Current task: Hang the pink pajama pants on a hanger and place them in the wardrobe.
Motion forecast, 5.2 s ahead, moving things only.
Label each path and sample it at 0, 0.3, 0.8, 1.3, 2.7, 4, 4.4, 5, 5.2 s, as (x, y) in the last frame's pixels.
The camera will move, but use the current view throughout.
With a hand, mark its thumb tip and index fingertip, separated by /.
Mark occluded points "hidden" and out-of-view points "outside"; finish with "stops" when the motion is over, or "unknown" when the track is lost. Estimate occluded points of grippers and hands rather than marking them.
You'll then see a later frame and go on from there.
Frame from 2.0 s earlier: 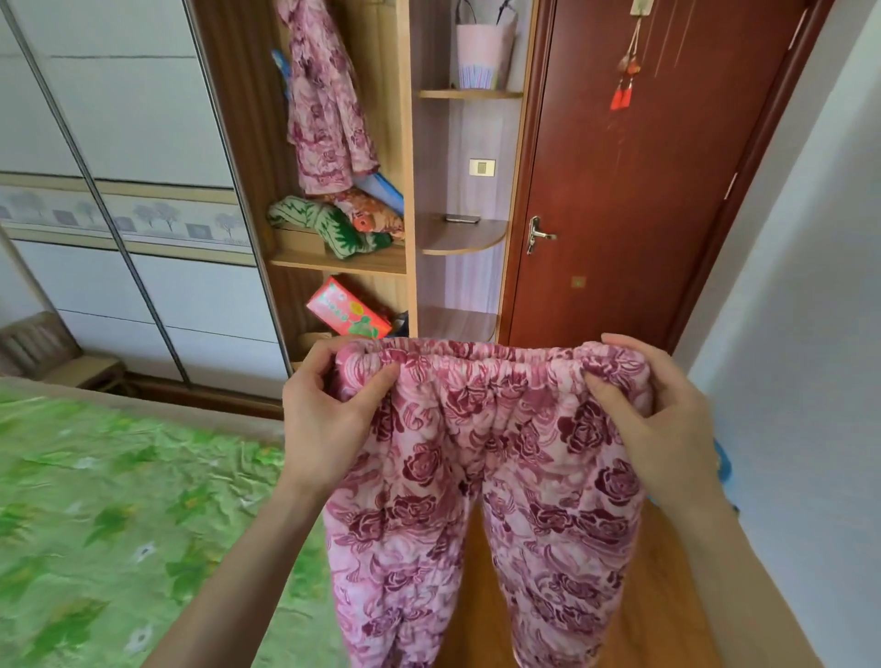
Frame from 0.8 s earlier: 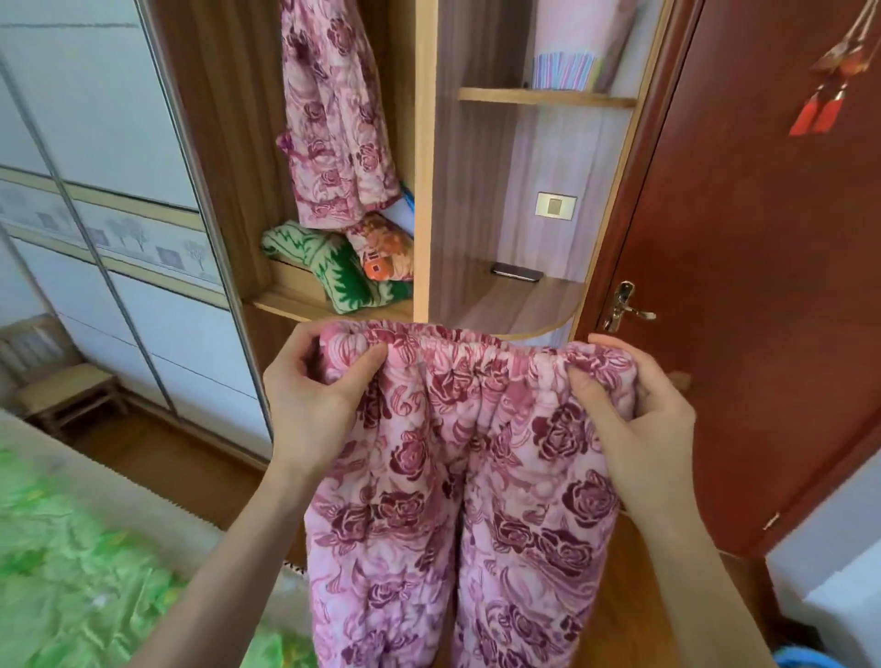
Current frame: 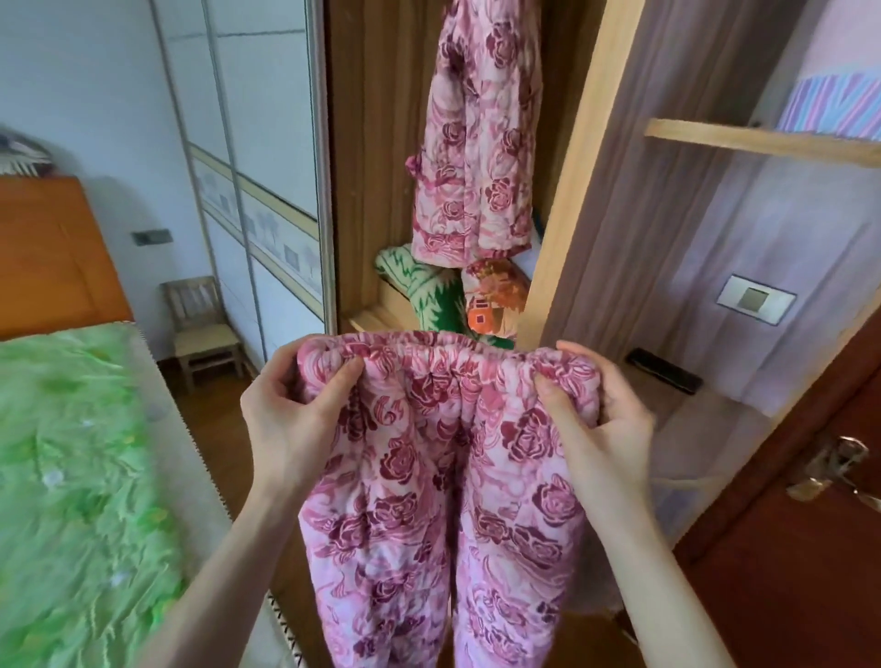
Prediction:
pink floral pajama pants: (452, 496) (389, 391) (306, 314) (258, 268) (356, 184) (413, 128) (410, 122) (403, 127) (399, 121)
left hand: (357, 359)/(335, 344) (322, 297)/(297, 284) (217, 238)/(191, 226) (168, 219)/(145, 213) (326, 128)/(320, 118) (422, 53)/(421, 43) (418, 52)/(415, 45) (411, 52)/(415, 43) (403, 45)/(415, 43)
right hand: (539, 382)/(557, 349) (450, 307)/(460, 282) (350, 206)/(356, 190) (286, 188)/(288, 174) (411, 121)/(416, 110) outside outside outside outside

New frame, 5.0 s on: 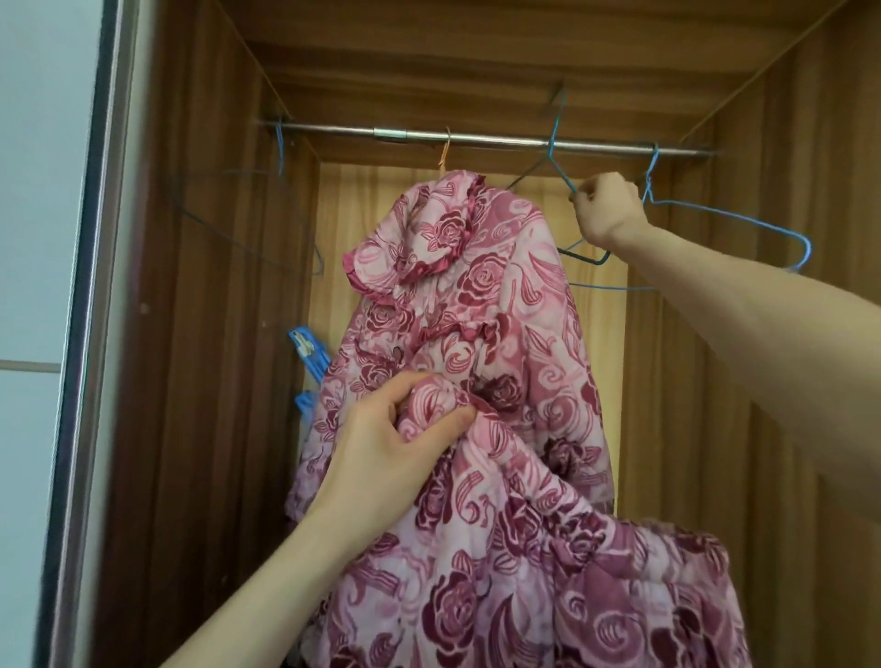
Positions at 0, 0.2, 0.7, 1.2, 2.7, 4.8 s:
pink floral pajama pants: (523, 585) (518, 577) (517, 613) outside outside outside
blue wire hanger: (557, 200) (561, 210) (651, 369) (742, 360) (656, 555) outside
left hand: (464, 408)/(455, 389) (455, 400)/(444, 385) (478, 416)/(469, 398) (506, 460)/(497, 438) (400, 485)/(403, 474) (832, 498)/(803, 468)
right hand: (585, 198)/(579, 215) (584, 226)/(581, 233) (650, 289)/(632, 326) (801, 268)/(790, 323) (627, 518)/(671, 576) outside

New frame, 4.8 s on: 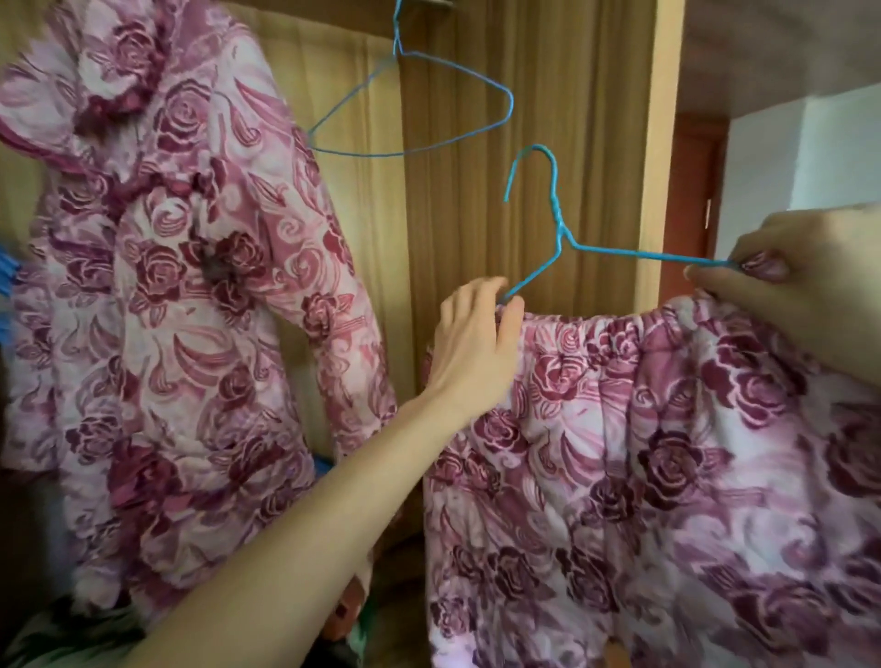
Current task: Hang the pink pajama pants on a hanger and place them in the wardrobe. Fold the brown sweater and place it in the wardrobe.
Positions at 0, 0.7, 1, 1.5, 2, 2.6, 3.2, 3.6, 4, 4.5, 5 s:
pink floral pajama pants: (647, 503) (564, 361) (501, 300) (443, 257) (407, 249) (417, 270) (441, 298) (441, 298) (441, 298) (441, 298) hidden
blue wire hanger: (571, 262) (440, 26) outside outside (343, 4) (342, 32) (328, 53) hidden hidden hidden hidden
left hand: (511, 304)/(503, 291) (448, 102)/(410, 73) (428, 56)/(401, 28) (377, 57)/(337, 38) (367, 55)/(339, 62) (384, 74)/(371, 66) (452, 282)/(440, 236) (520, 492)/(510, 427) (656, 614)/(640, 537) outside/(871, 608) outside
right hand: (697, 287)/(751, 314) (559, 14)/outside outside (430, 9)/outside (407, 19)/outside (373, 39)/(408, 38) (484, 228)/(520, 158) (600, 497)/(651, 424) outside/(823, 622) outside outside

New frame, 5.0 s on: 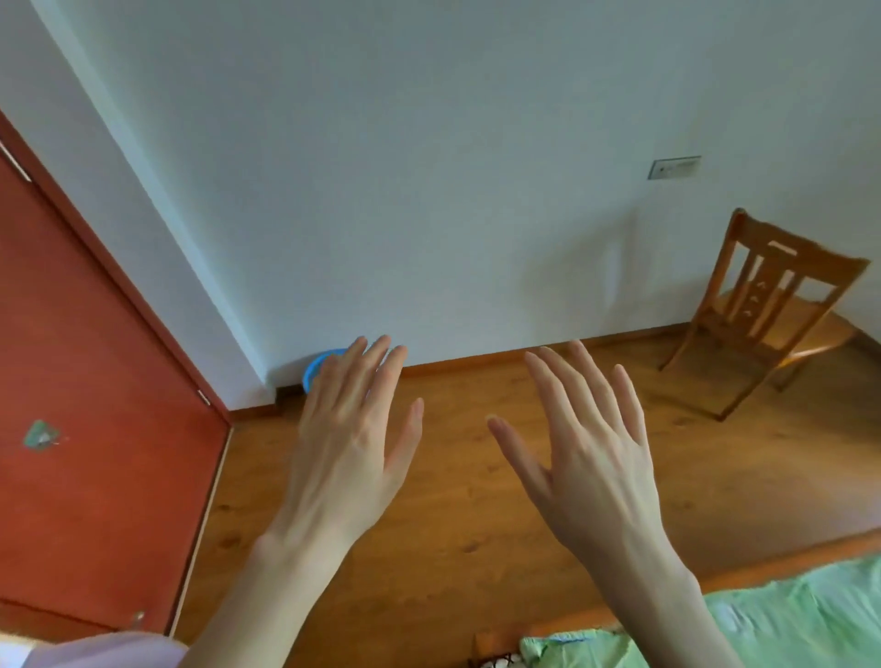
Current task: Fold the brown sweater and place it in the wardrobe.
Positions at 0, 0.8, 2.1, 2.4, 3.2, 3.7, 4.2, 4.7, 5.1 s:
left hand: (415, 401)/(397, 350) (509, 218)/(518, 200) outside outside outside outside outside outside outside
right hand: (497, 413)/(535, 358) (553, 233)/(596, 226) outside outside outside outside outside outside outside

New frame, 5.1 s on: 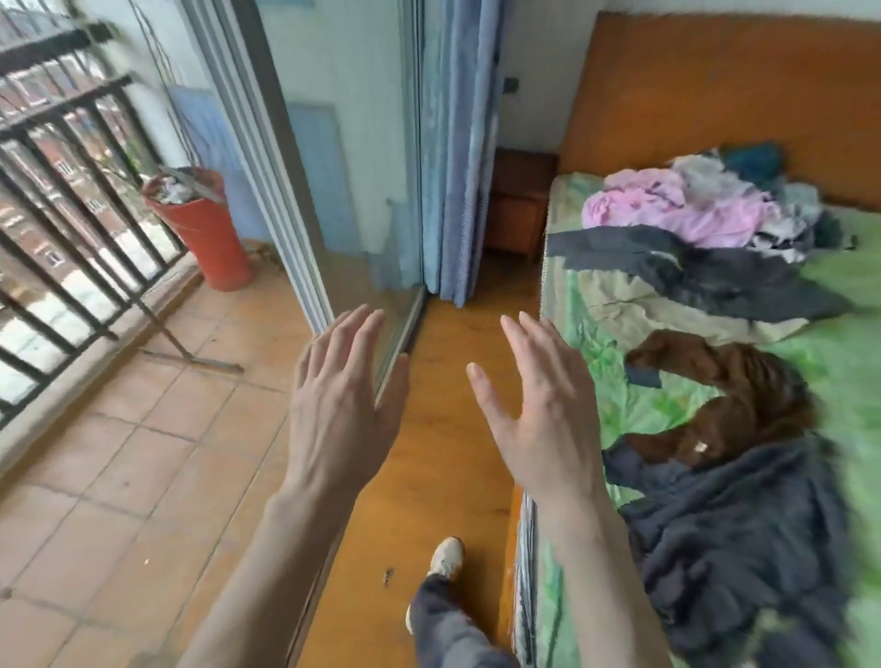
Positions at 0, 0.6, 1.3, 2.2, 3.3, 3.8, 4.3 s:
brown sweater with gray collar: (743, 397) (743, 397) (743, 397) (743, 397) (743, 397) (758, 375) (860, 292)
left hand: (398, 356)/(376, 314) (544, 200)/(541, 174) (659, 181)/(668, 165) (794, 242)/(807, 237) (779, 358)/(788, 349) (781, 342)/(778, 338) outside/(869, 249)
right hand: (480, 363)/(510, 318) (596, 230)/(631, 214) (678, 206)/(719, 212) (822, 272)/(850, 298) (798, 391)/(816, 392) (847, 390)/(855, 394) outside

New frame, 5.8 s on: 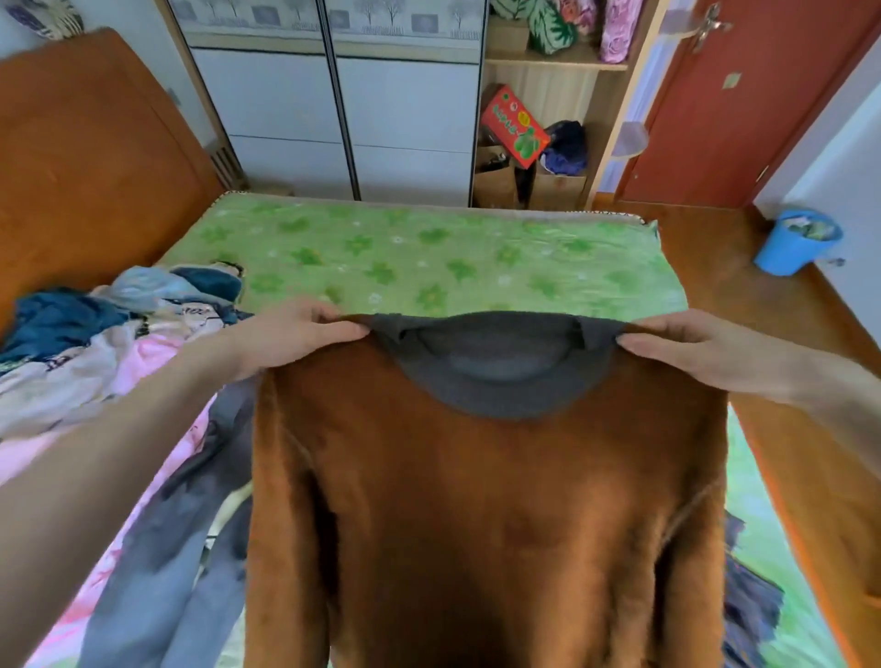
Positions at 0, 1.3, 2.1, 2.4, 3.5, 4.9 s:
brown sweater with gray collar: (489, 523) (460, 460) (457, 485) (457, 485) (466, 499) (483, 479)
left hand: (379, 320)/(369, 347) (420, 390)/(417, 384) (449, 412)/(440, 392) (508, 440)/(504, 418) (561, 477)/(577, 442) (555, 486)/(561, 449)
right hand: (655, 296)/(631, 318) (500, 383)/(499, 377) (483, 388)/(488, 378) (542, 432)/(541, 415) (580, 458)/(572, 467) (687, 478)/(701, 465)

